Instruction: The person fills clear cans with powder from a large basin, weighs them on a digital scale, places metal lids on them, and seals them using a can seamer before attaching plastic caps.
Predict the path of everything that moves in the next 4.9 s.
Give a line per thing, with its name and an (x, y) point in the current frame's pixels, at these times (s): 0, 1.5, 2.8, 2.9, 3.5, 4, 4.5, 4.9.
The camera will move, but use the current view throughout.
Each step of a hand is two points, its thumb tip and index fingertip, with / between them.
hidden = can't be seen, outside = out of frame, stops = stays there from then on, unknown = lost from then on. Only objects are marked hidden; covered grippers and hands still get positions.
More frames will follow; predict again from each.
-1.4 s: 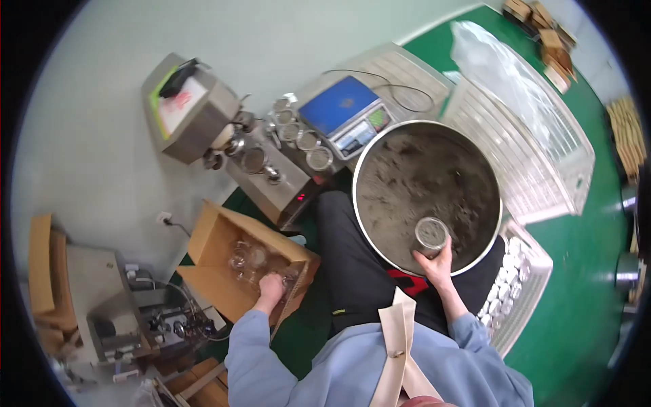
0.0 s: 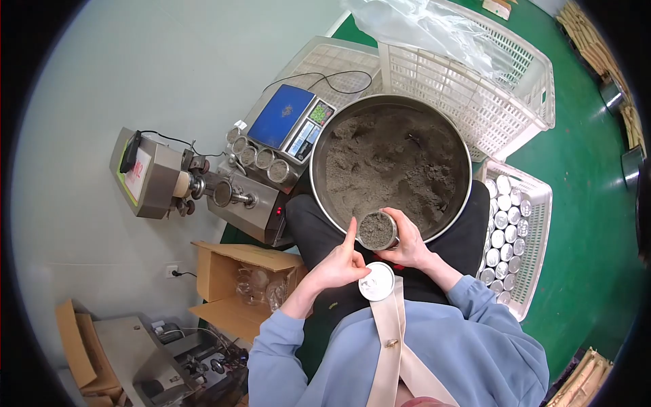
clear can of powder: (377, 231) (387, 225) (382, 235) (382, 235) (382, 237) (330, 220) (223, 203) (222, 197)
metal pull-tab lid: (376, 282) hidden (379, 232) (380, 231) (378, 230) (320, 213) (217, 200) (215, 193)
left hand: (366, 271)/(347, 218) (371, 262)/(403, 242) (380, 229)/(372, 217) (379, 230)/(370, 216) (401, 263)/(351, 204) (346, 228)/(309, 203) (235, 196)/(217, 205) (232, 189)/(214, 199)
right hand: (378, 248)/(385, 210) (385, 246)/(395, 207) (380, 250)/(388, 212) (380, 250)/(388, 211) (374, 251)/(384, 200) (358, 247)/(363, 185) (397, 231)/(398, 205) (396, 229)/(397, 210)

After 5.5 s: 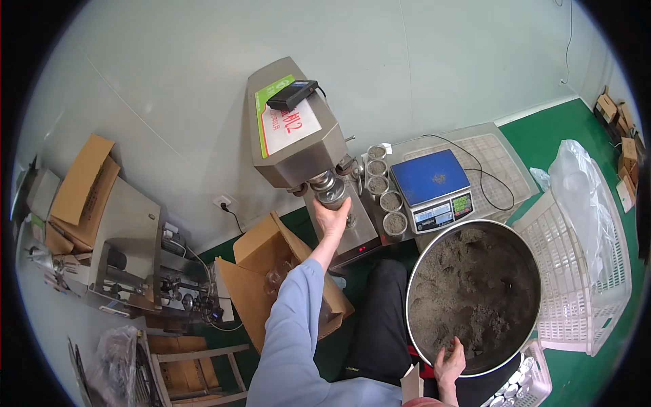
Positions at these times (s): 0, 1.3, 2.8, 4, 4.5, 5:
left hand: (348, 198)/(322, 191) (316, 107)/(290, 99) (462, 185)/(447, 166) (471, 300)/(473, 294) (446, 333)/(449, 320) (444, 341)/(445, 331)
right hand: (444, 351)/(456, 338) (447, 350)/(459, 338) (489, 182)/(474, 183) (511, 316)/(499, 308) (477, 344)/(468, 340) (438, 350)/(443, 346)

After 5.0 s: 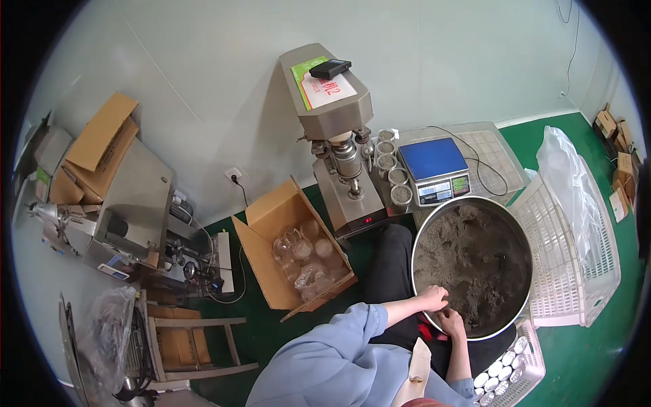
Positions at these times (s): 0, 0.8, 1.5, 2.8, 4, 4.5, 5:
clear plastic cap: hidden hidden hidden hidden (432, 293) (448, 289) (506, 254)
left hand: (445, 303)/(446, 295) (456, 275)/(455, 282) (461, 274)/(466, 280) (303, 238)/(303, 241) (429, 285)/(435, 279) (365, 171)/(325, 165) (361, 159)/(340, 155)
right hand: (440, 314)/(443, 312) (459, 293)/(466, 283) (512, 292)/(508, 263) (479, 299)/(466, 296) (448, 290)/(425, 282) (439, 289)/(450, 277) (534, 255)/(495, 229)

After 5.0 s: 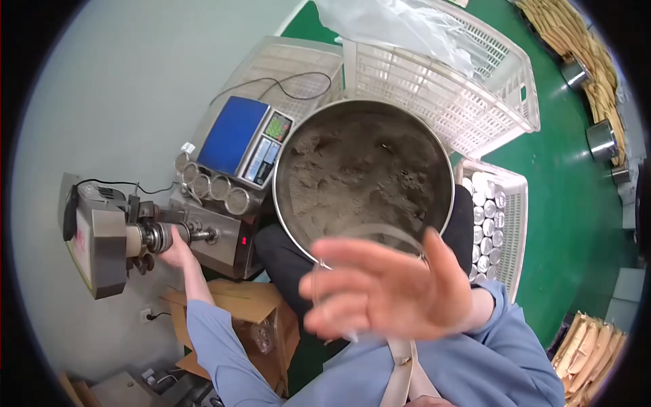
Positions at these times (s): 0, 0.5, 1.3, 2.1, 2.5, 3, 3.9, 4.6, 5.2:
clear can of powder: (171, 236) (189, 273) (377, 277) (405, 285) (409, 293) (424, 279) (429, 248) (491, 207) (478, 200)
metal pull-tab lid: (162, 237) (186, 272) (380, 276) (407, 283) (414, 292) (430, 277) (433, 246) (494, 204) (480, 199)
clear plastic cap: (368, 280) (374, 257) (387, 274) (407, 281) (412, 291) (428, 276) (432, 246) (494, 204) (480, 199)
left hand: (175, 226)/(161, 241) (206, 264)/(183, 272) (396, 287)/(368, 255) (414, 303)/(403, 267) (421, 311)/(417, 270) (435, 299)/(428, 258) (438, 262)/(432, 235) (421, 250)/(423, 249) (426, 238)/(419, 225)
right hand: (426, 222)/(319, 246) (368, 280)/(368, 229) (393, 296)/(377, 261) (403, 296)/(396, 269) (413, 301)/(407, 268) (434, 284)/(438, 253) (436, 250)/(442, 235) (495, 195)/(505, 196) (487, 203)/(486, 207)

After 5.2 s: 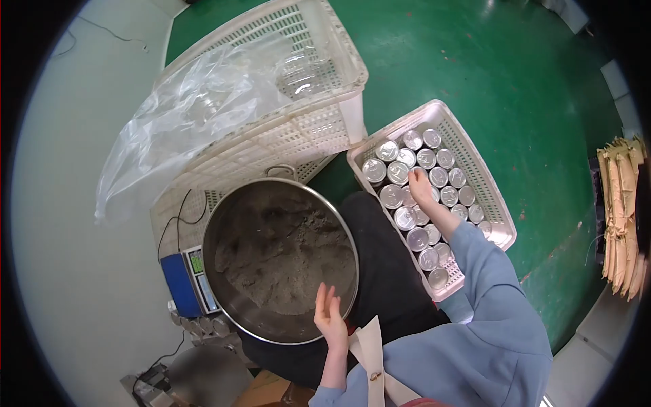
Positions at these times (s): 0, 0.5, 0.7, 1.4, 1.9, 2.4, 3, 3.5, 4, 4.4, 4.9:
clear can of powder: (223, 327) (223, 327) (223, 327) (221, 326) (223, 324) (262, 336) (288, 349) (291, 352) (294, 348) (286, 319) (285, 337)
left hand: (331, 298)/(323, 285) (261, 336)/(282, 305) (291, 385)/(258, 355) (222, 329)/(207, 349) (223, 327)/(210, 338) (262, 360)/(229, 354) (282, 376)/(256, 357) (283, 381)/(265, 369) (285, 379)/(275, 372) (270, 372)/(223, 382) (291, 365)/(236, 353)
right hand: (407, 172)/(413, 170) (290, 353)/(267, 336) (289, 300)/(283, 297) (313, 326)/(301, 314) (308, 323)/(295, 311) (268, 354)/(242, 334) (296, 379)/(266, 353) (301, 385)/(272, 358) (297, 376)/(267, 350) (289, 358)/(266, 329) (297, 374)/(266, 343)

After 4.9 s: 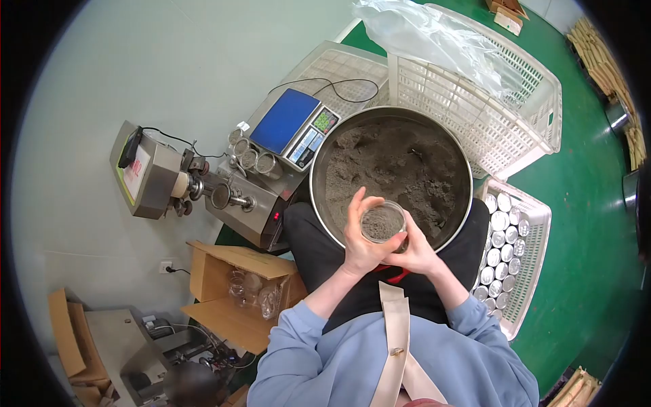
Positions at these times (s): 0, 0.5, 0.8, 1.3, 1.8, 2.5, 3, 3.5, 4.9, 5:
clear can of powder: (384, 225) (385, 227) (383, 235) (377, 239) (364, 259) (381, 219) (377, 215) (377, 223) (349, 263) (356, 264)
left hand: (404, 240)/(362, 188) (405, 245)/(367, 192) (399, 256)/(378, 197) (394, 240)/(381, 216) (373, 221)/(377, 222) (325, 252)/(357, 261) (263, 300)/(263, 298) (270, 297)/(270, 298) (342, 261)/(340, 246) (348, 262)/(339, 245)
right hand: (381, 257)/(387, 208) (373, 258)/(384, 210) (383, 270)/(378, 224) (366, 261)/(376, 218) (367, 275)/(369, 235) (370, 245)/(384, 204) (368, 236)/(383, 202) (368, 246)/(382, 210) (347, 275)/(352, 236) (347, 275)/(355, 236)

